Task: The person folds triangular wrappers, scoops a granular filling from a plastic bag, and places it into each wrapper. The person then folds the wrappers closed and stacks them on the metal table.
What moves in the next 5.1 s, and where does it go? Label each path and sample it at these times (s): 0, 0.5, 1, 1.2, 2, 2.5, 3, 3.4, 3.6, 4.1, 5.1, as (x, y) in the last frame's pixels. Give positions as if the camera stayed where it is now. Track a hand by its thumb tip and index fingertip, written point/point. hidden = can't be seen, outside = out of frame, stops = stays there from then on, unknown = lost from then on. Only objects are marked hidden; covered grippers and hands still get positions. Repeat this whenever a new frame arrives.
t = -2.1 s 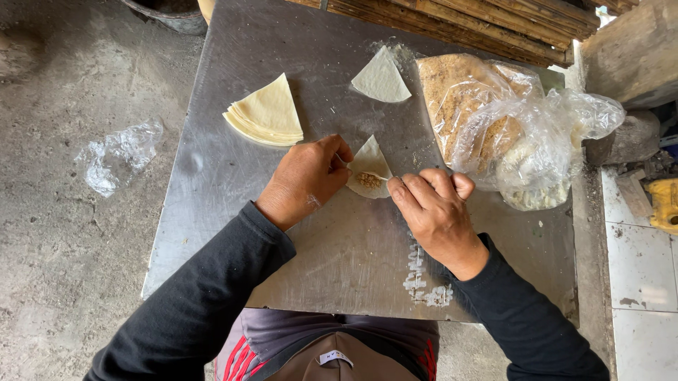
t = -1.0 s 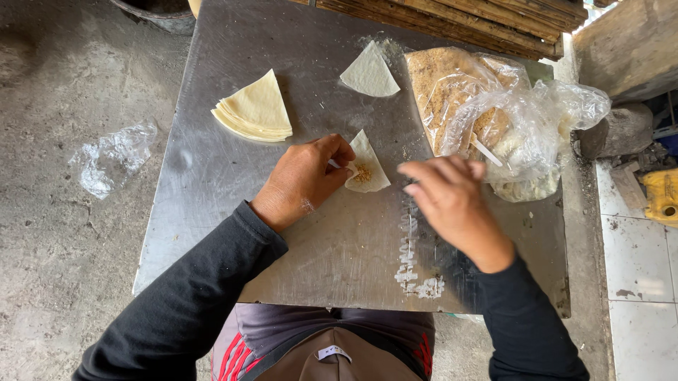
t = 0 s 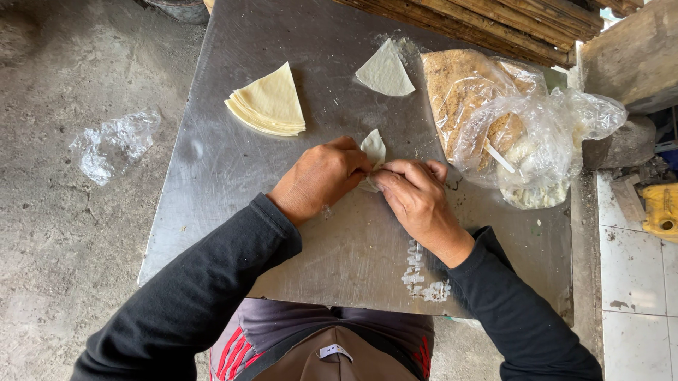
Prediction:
thin triangular wrapper: (373, 157) (374, 157) (373, 157) (374, 153) (374, 149) (372, 148) (372, 145) (371, 143) (372, 142) (376, 139) (372, 131)
left hand: (363, 174)/(366, 167) (361, 184)/(364, 174) (363, 186)/(367, 170) (364, 168)/(367, 159) (365, 168)/(364, 158) (363, 154)/(355, 151) (366, 150)/(358, 142) (362, 144)/(356, 137) (363, 144)/(360, 136) (360, 144)/(364, 130) (354, 132)/(359, 115)
right hand: (381, 187)/(376, 178) (379, 186)/(378, 175) (383, 182)/(381, 175) (382, 172)/(381, 163) (377, 172)/(377, 168) (377, 164)/(380, 157) (378, 159)/(379, 152) (377, 158)/(378, 151) (377, 149)/(377, 145) (382, 150)/(382, 135) (381, 140)/(384, 124)

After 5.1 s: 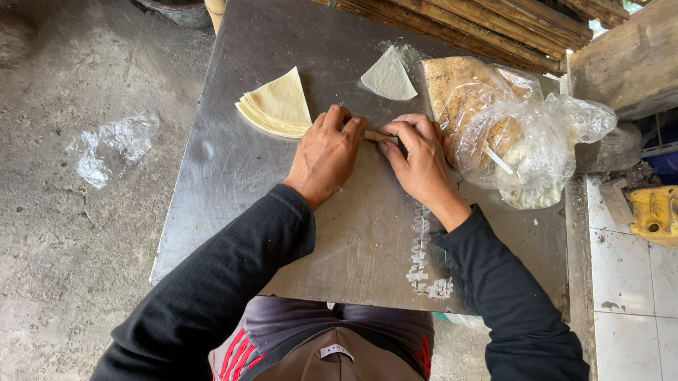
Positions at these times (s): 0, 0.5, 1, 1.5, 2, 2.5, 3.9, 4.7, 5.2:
thin triangular wrapper: (375, 135) (597, 295) hidden hidden hidden hidden hidden hidden hidden
thin triangular wrapper: (389, 77) (389, 77) (389, 77) (389, 77) (382, 67) (414, 29) (378, 166) stops
small white plastic spoon: (498, 160) (498, 160) (498, 160) (498, 160) hidden hidden (484, 147) (528, 170) (394, 174)
left hand: (358, 136)/(362, 119) (356, 138)/(363, 122) (354, 139)/(359, 125) (346, 129)/(354, 112) (336, 114)/(343, 99) (342, 117)/(349, 104) (353, 169)/(349, 148) stops
right hand: (384, 144)/(386, 128) (596, 304)/(597, 301) (519, 290)/(526, 289) (582, 230)/(604, 226) (380, 82)/(375, 75) outside (494, 152)/(496, 154) (534, 161)/(527, 158) (409, 175)/(408, 174)

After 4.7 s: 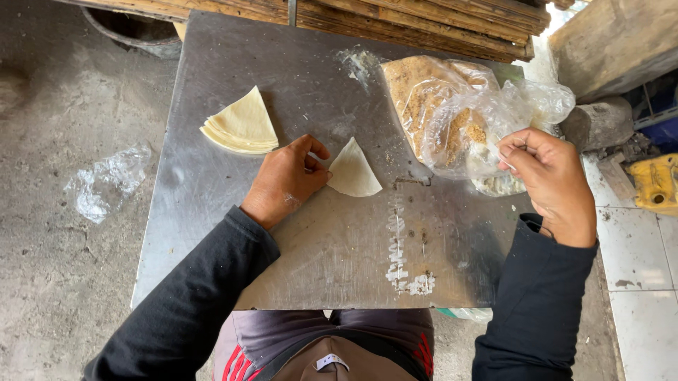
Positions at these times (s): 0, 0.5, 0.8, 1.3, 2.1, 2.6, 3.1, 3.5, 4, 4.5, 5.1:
small white plastic spoon: (500, 158) (367, 177) (361, 173) (363, 176) (425, 158) (464, 147) stops
left hand: (326, 174)/(321, 155) (325, 176)/(323, 156) (326, 178)/(325, 158) (329, 176)/(326, 157) (336, 174)/(335, 159) (341, 180)/(340, 163) (343, 186)/(346, 176) (345, 195)/(346, 184) (347, 198)/(349, 182) (348, 178)/(342, 172) (346, 186)/(345, 179)
right hand: (506, 148)/(499, 146) (383, 176)/(383, 175) (382, 179)/(379, 174) (387, 185)/(381, 179) (429, 169)/(429, 155) (380, 190)/(371, 181) (358, 194)/(355, 183) (362, 195)/(353, 184) (368, 188)/(363, 182) (367, 184)/(367, 177) (358, 188)/(359, 182)

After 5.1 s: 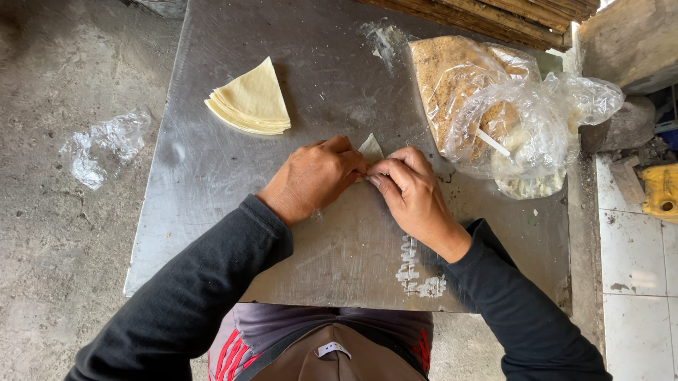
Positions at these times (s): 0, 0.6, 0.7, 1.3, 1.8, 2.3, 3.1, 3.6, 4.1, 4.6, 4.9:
stack of yellow triangular wrappers: (251, 101) (251, 101) (251, 101) (251, 101) (251, 101) (251, 101) (251, 101) (253, 100) (259, 100) (345, 116) (341, 144)
thin triangular wrapper: (370, 157) (369, 154) (370, 154) (370, 153) (369, 151) (367, 140) (363, 111) (379, 149) hidden hidden hidden
left hand: (359, 175)/(357, 167) (360, 167)/(353, 159) (360, 168)/(354, 159) (358, 156)/(352, 153) (356, 151)/(354, 148) (314, 85)/(317, 78) (237, 68)/(217, 70) (248, 106)/(219, 89) (243, 92)/(215, 79) (313, 106)/(301, 86) (322, 132)/(316, 104)
right hand: (371, 177)/(373, 171) (375, 174)/(375, 163) (376, 174)/(377, 162) (375, 168)/(376, 154) (377, 163)/(376, 149) (357, 162)/(377, 123) (371, 137)/(371, 105) (394, 153)/(391, 143) (535, 308)/(538, 302) (546, 273)/(553, 277) (631, 280)/(638, 273)

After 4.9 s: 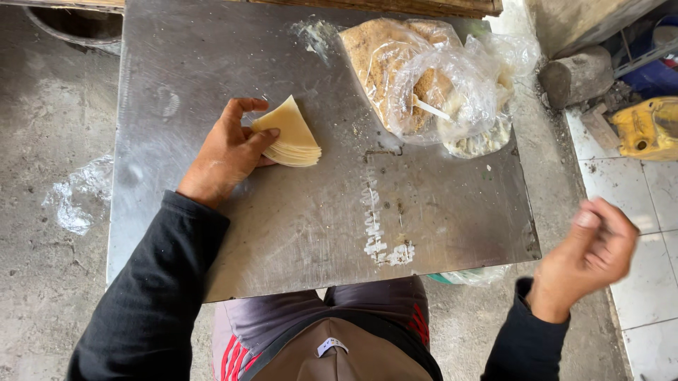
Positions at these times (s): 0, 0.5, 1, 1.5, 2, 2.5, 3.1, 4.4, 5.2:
stack of yellow triangular wrappers: (286, 135) (278, 131) (282, 136) (265, 124) (244, 129) (246, 129) (251, 109) (244, 117) (238, 118)
thin triangular wrapper: hidden hidden (291, 128) (304, 95) (299, 14) (299, 49) (302, 60) (302, 60) hidden
thin triangular wrapper: hidden hidden hidden hidden hidden hidden hidden (276, 100) (305, 60)
left hand: (273, 130)/(264, 107) (279, 144)/(276, 107) (279, 139)/(277, 112) (263, 119)/(254, 100) (247, 114)/(240, 98) (251, 117)/(245, 102) (265, 112)/(261, 84) (268, 110)/(258, 92) (247, 107)/(237, 93)
right hand: (582, 211)/(586, 203) (298, 146)/(291, 129) (303, 129)/(301, 124) (313, 87)/(308, 87) (303, 11)/(302, 8) (304, 63)/(301, 57) (286, 121)/(280, 97) (279, 120)/(277, 107) (311, 66)/(308, 58)

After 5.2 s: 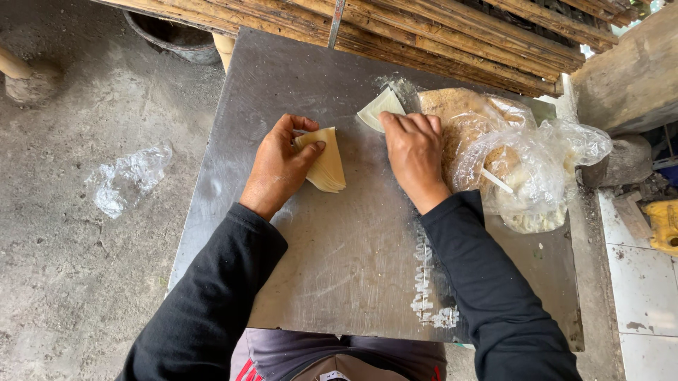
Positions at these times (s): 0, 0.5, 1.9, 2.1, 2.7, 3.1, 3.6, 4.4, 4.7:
thin triangular wrapper: hidden hidden (353, 148) (372, 131) (379, 114) (381, 112) (381, 115) (383, 124) (384, 128)
thin triangular wrapper: hidden hidden hidden hidden hidden hidden hidden (381, 127) (407, 102)
left hand: (321, 144)/(313, 129) (325, 146)/(320, 131) (337, 150)/(333, 129) (329, 143)/(325, 123) (323, 144)/(319, 125) (326, 144)/(323, 126) (327, 144)/(322, 125) (333, 143)/(329, 127) (327, 137)/(321, 123)
right hand: (385, 116)/(384, 109) (377, 128)/(374, 118) (356, 142)/(355, 144) (387, 119)/(385, 117) (394, 117)/(391, 109) (380, 138)/(375, 127) (375, 143)/(369, 133) (397, 123)/(393, 115) (413, 110)/(412, 104)

